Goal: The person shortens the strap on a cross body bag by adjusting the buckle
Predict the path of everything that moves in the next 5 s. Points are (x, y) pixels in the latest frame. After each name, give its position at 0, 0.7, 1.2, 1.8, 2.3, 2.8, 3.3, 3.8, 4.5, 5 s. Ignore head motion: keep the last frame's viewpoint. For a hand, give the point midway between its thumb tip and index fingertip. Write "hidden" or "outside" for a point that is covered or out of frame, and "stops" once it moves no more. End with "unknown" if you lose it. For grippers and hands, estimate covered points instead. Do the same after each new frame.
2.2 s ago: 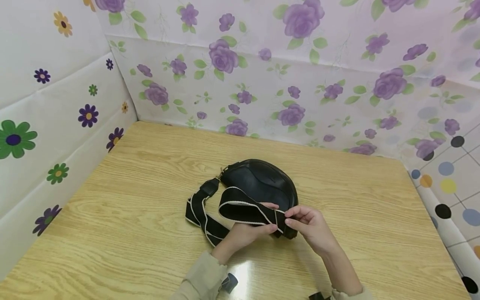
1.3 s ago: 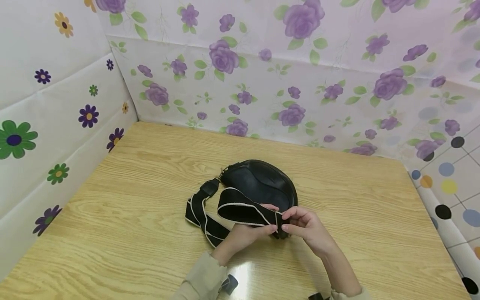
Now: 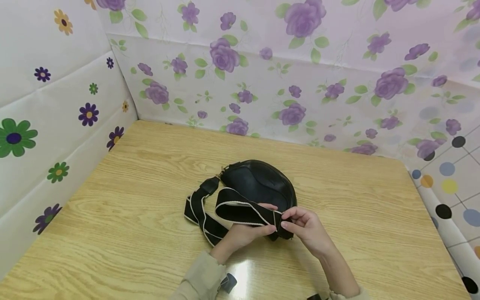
right hand: (278, 221) (277, 222) (278, 222) (278, 222) (278, 220) (271, 223) (265, 226) (268, 225) stops

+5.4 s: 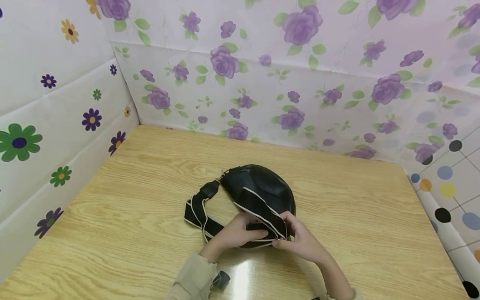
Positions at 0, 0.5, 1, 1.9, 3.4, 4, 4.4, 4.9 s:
left hand: (267, 225) (266, 226) (264, 224) (258, 223) (255, 222) (255, 226) (260, 228) (270, 224)
right hand: (270, 231) (271, 232) (272, 232) (276, 230) (279, 229) stops

